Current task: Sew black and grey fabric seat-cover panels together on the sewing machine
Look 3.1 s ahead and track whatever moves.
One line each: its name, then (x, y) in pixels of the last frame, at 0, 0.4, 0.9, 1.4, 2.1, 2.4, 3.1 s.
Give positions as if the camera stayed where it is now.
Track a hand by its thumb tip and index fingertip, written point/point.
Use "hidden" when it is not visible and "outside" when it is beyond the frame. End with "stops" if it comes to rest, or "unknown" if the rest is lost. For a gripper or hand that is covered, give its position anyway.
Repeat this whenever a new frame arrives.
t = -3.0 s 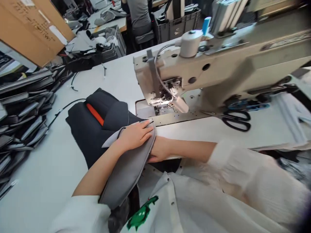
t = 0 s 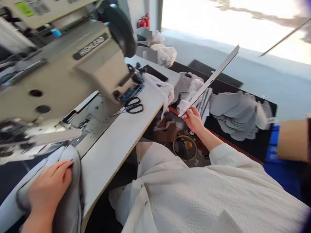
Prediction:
black and grey fabric seat cover with orange stripe: (17, 191) outside outside outside outside outside outside
long white notched strip with black edge: (210, 81) (99, 190) (73, 214) (62, 217) (92, 196) (95, 190) (91, 184)
left hand: (68, 173)/(77, 156) (69, 165)/(73, 156) (58, 167)/(64, 156) (58, 167)/(63, 154) (66, 160)/(64, 147) (66, 159)/(63, 147) (65, 160)/(65, 151)
right hand: (185, 107)/(188, 110) (99, 217)/outside (72, 231)/(79, 217) (80, 157)/(71, 154) (80, 156)/(84, 155) (81, 155)/(86, 155) (77, 154)/(82, 150)

